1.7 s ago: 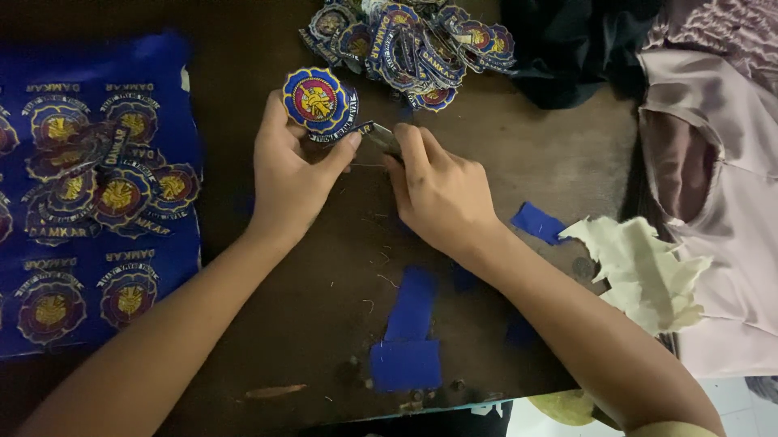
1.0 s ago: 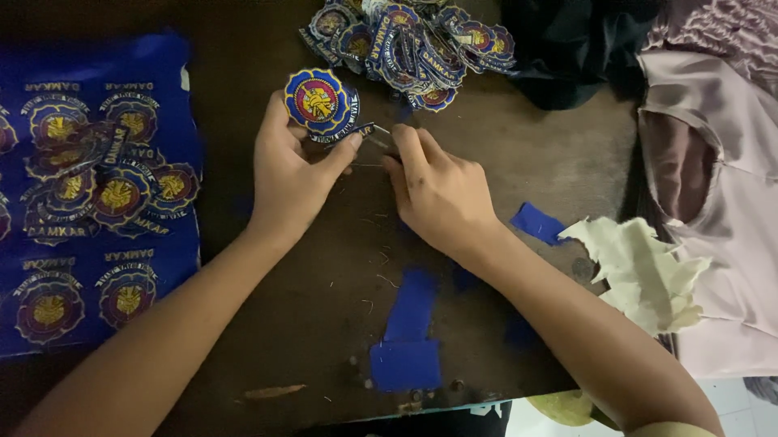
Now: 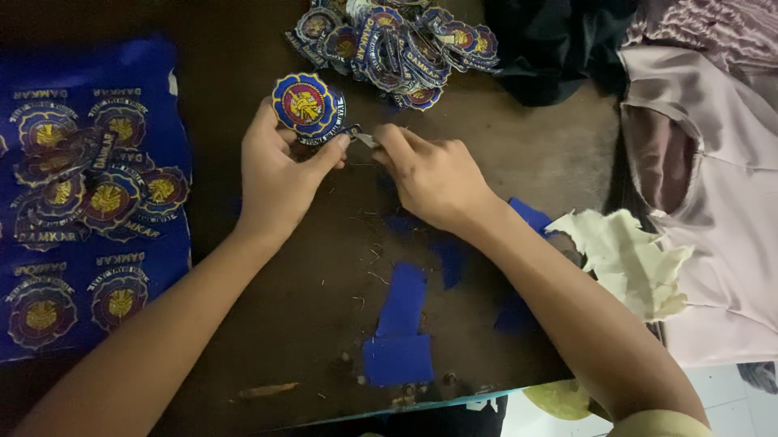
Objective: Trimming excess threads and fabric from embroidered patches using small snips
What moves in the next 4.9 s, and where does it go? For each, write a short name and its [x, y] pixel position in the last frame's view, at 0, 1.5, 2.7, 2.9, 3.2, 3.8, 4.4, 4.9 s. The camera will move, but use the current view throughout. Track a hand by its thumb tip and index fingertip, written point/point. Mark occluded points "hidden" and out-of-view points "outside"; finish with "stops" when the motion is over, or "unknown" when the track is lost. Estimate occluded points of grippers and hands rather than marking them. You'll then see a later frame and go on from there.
small metal thread snips: [368, 141] [371, 139] [447, 71] [459, 66] [446, 79] [525, 58] [505, 51] [429, 84]
blue embroidered DAMKAR patch: [308, 108] [307, 106] [312, 109] [312, 111] [113, 176] [58, 214] stops
left hand: [340, 134]/[308, 108] [343, 135]/[309, 102] [340, 128]/[314, 108] [296, 94]/[302, 97] [114, 171]/[91, 161] [339, 179]/[306, 131] [301, 19]/[301, 26] [339, 52]/[338, 56]
right hand: [385, 152]/[383, 142] [384, 149]/[387, 146] [448, 90]/[443, 87] [458, 85]/[451, 82] [442, 98]/[443, 101] [524, 63]/[508, 90] [494, 46]/[484, 61] [412, 81]/[405, 104]

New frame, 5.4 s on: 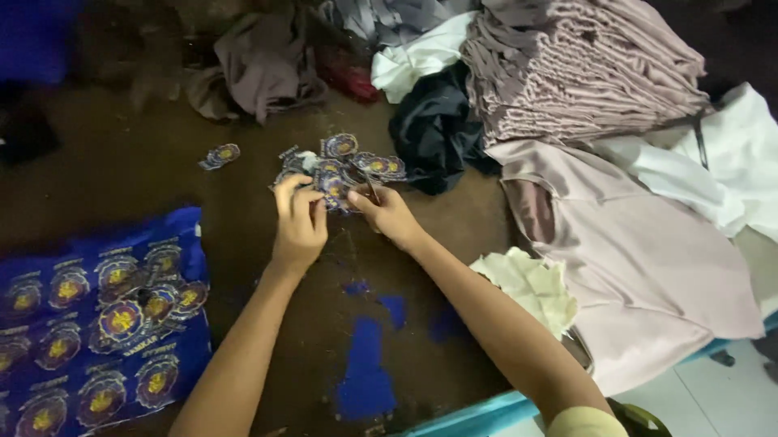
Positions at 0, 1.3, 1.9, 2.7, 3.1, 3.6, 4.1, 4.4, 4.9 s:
small metal thread snips: [372, 193] [339, 215] [324, 222] [324, 227] [309, 241] [307, 239] [322, 232] [320, 236] [318, 239]
blue embroidered DAMKAR patch: hidden [292, 218] [305, 222] [299, 220] [307, 221] [314, 225] [303, 218] [302, 219] [311, 221]
left hand: [320, 198]/[319, 197] [302, 228]/[307, 223] [307, 231]/[313, 234] [304, 228]/[309, 234] [314, 227]/[322, 238] [322, 229]/[330, 238] [307, 222]/[311, 230] [311, 222]/[314, 231] [312, 223]/[319, 229]
right hand: [349, 193]/[348, 192] [340, 230]/[341, 212] [345, 224]/[327, 212] [330, 232]/[331, 223] [324, 241]/[319, 232] [327, 235]/[317, 233] [330, 240]/[330, 230] [329, 246]/[329, 231] [327, 249]/[327, 236]

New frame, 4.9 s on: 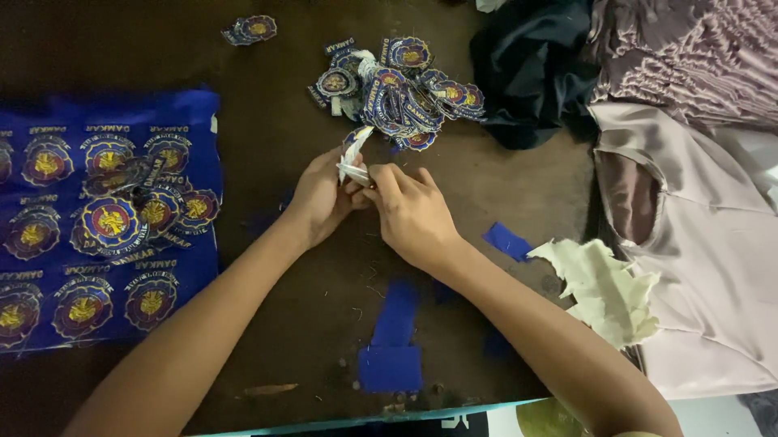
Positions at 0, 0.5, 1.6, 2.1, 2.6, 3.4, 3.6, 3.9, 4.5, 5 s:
small metal thread snips: [361, 177] [416, 150] [426, 148] [423, 160] [430, 151] [395, 151] [388, 154] [384, 158] [378, 156] [379, 154]
blue embroidered DAMKAR patch: [353, 149] [362, 144] [377, 146] [380, 147] [388, 140] [373, 156] stops
left hand: [353, 153]/[361, 162] [360, 145]/[346, 160] [365, 153]/[363, 141] [353, 150]/[358, 151] [366, 158]/[363, 144] [352, 150]/[354, 143] [350, 149]/[351, 143] [352, 153]/[355, 147] [347, 152]/[352, 145] [356, 158]/[358, 151]
right hand: [369, 192]/[373, 177] [381, 157]/[383, 152] [389, 149]/[390, 162] [402, 151]/[400, 157] [410, 145]/[403, 159] [382, 165]/[405, 147] [382, 167]/[401, 146] [383, 166]/[397, 157] stops

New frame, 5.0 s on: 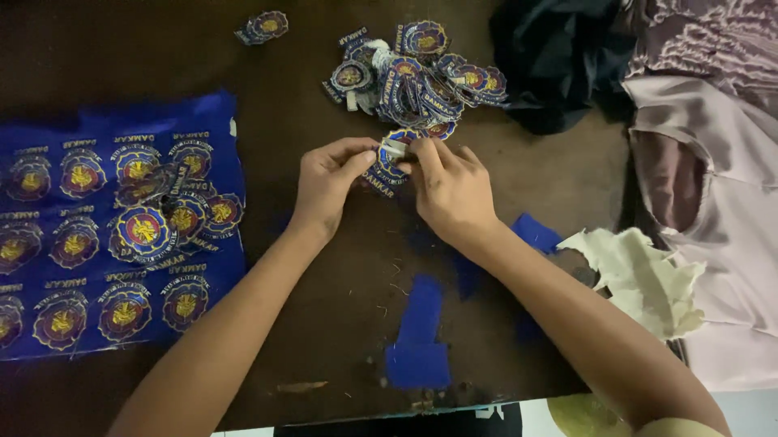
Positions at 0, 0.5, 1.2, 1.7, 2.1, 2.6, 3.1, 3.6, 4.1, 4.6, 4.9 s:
small metal thread snips: [399, 149] [399, 153] [401, 157] [400, 153] [399, 152] [400, 153] [399, 152] [410, 142] [401, 158] [403, 153] [427, 124]
blue embroidered DAMKAR patch: [393, 157] [394, 158] [394, 162] [381, 164] [381, 166] [379, 165] [378, 165] [390, 171] [391, 165] [392, 164] [390, 154]
left hand: [375, 155]/[377, 147] [377, 158]/[381, 150] [377, 158]/[379, 151] [362, 146]/[372, 142] [362, 150]/[371, 147] [361, 148]/[371, 147] [360, 150]/[370, 149] [372, 155]/[381, 150] [369, 152]/[379, 149] [373, 153]/[379, 145] [365, 147]/[371, 140]
right hand: [404, 163]/[414, 154] [405, 164]/[409, 155] [405, 162]/[412, 157] [407, 156]/[418, 154] [405, 156]/[413, 150] [403, 160]/[413, 153] [403, 158]/[413, 154] [412, 158]/[423, 147] [398, 169]/[418, 158] [403, 161]/[416, 155] [426, 138]/[435, 142]

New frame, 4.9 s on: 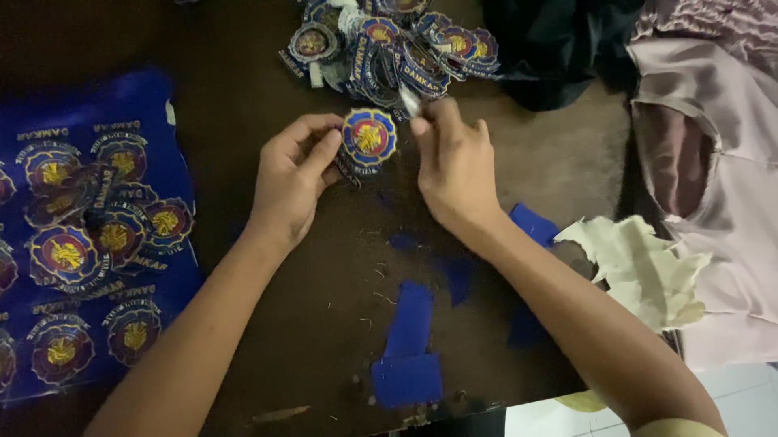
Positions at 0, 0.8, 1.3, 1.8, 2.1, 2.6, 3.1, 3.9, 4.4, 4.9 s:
small metal thread snips: [412, 104] [415, 140] [384, 185] [397, 155] [412, 148] [403, 164] [476, 120] [398, 137] [385, 141] [377, 145]
blue embroidered DAMKAR patch: [368, 140] [379, 152] [365, 153] [358, 135] [366, 135] [384, 150] [380, 146] [352, 127] stops
left hand: [337, 133]/[345, 123] [371, 151]/[371, 143] [359, 148]/[364, 151] [348, 134]/[351, 135] [359, 143]/[361, 133] [372, 159]/[376, 147] [370, 154]/[372, 142] [337, 130]/[341, 118] [337, 127]/[338, 117] [336, 127]/[335, 118]
right hand: [411, 122]/[422, 125] [387, 151]/[395, 168] [389, 166]/[371, 117] [388, 170]/[404, 144] [387, 149]/[402, 154] [383, 163]/[401, 138] [451, 102]/[437, 116] [384, 160]/[415, 125] [381, 159]/[398, 143] [378, 158]/[394, 153]

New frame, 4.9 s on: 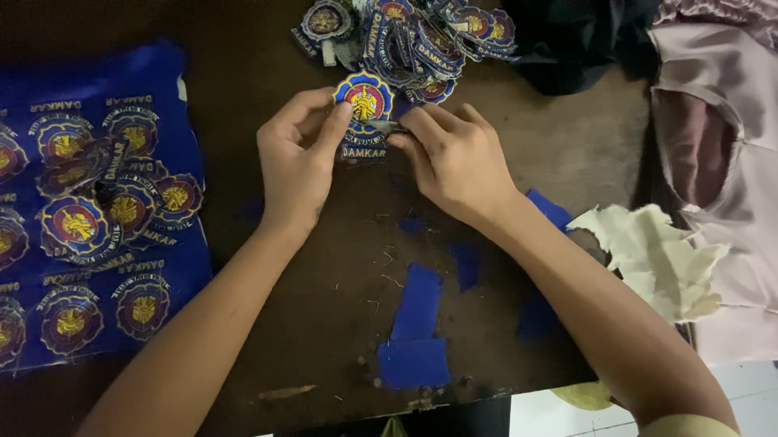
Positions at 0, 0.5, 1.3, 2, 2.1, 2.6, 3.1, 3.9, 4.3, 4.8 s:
small metal thread snips: [389, 126] [393, 122] [397, 121] [429, 121] [433, 129] [412, 128] [401, 127] [397, 120] [400, 120] [398, 132]
blue embroidered DAMKAR patch: [363, 107] [360, 102] [362, 106] [390, 113] [393, 116] [351, 127] [367, 126] [372, 139] [380, 143] [369, 134]
left hand: [348, 107]/[347, 97] [343, 104]/[342, 92] [347, 105]/[347, 96] [375, 122]/[372, 105] [377, 129]/[375, 110] [372, 140]/[371, 91] [378, 125]/[377, 106] [360, 125]/[379, 134] [372, 123]/[389, 126] [350, 114]/[358, 125]
right hand: [390, 139]/[406, 135] [391, 141]/[409, 128] [395, 134]/[418, 129] [389, 139]/[423, 117] [400, 122]/[419, 128] [403, 147]/[423, 112] [403, 143]/[417, 123] [405, 135]/[418, 122] [407, 137]/[421, 132] [399, 152]/[417, 138]

